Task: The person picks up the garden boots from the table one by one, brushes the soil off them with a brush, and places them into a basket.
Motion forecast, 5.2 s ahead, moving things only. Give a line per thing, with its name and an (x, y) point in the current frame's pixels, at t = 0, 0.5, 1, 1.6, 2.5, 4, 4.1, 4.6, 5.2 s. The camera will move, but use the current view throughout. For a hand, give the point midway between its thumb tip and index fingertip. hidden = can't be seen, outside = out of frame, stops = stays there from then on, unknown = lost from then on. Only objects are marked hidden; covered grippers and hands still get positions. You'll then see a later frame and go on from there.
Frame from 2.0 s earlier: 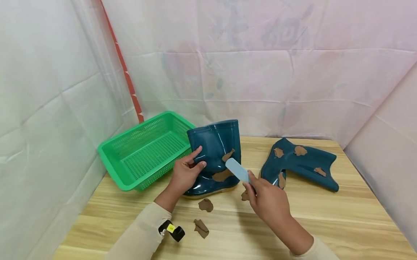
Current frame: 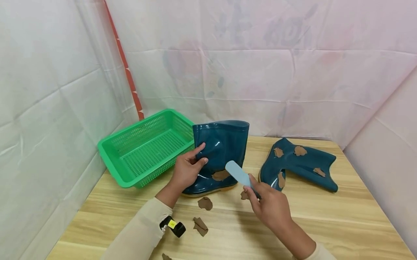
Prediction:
light blue brush: (242, 177) (239, 181) (237, 190) (238, 180) (233, 188) (229, 184) (236, 189) (247, 193) (250, 193)
long brown soil clump: (222, 175) (222, 175) (222, 175) (222, 175) (225, 176) hidden (223, 204) (228, 200) (228, 200)
right hand: (251, 186) (248, 189) (246, 191) (246, 189) (240, 192) (239, 191) (245, 194) (258, 199) (260, 200)

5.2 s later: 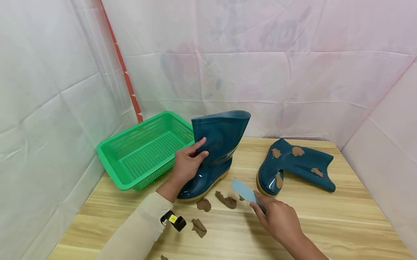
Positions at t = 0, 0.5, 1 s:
teal rubber boot: (214, 153) (210, 143) (201, 130)
left hand: (210, 146) (203, 133) (193, 118)

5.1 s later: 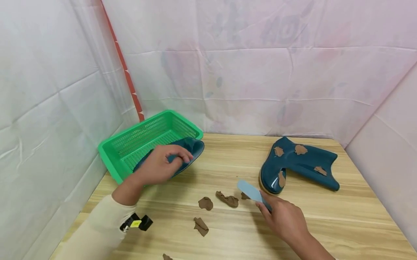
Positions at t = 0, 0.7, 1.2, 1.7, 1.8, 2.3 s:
light blue brush: (253, 194) (261, 200) (262, 202) (266, 204) (265, 204) (261, 202)
left hand: (189, 162) (267, 181) (293, 180) (296, 183) (296, 181) (284, 176)
right hand: (263, 200) (271, 205) (271, 208) stops

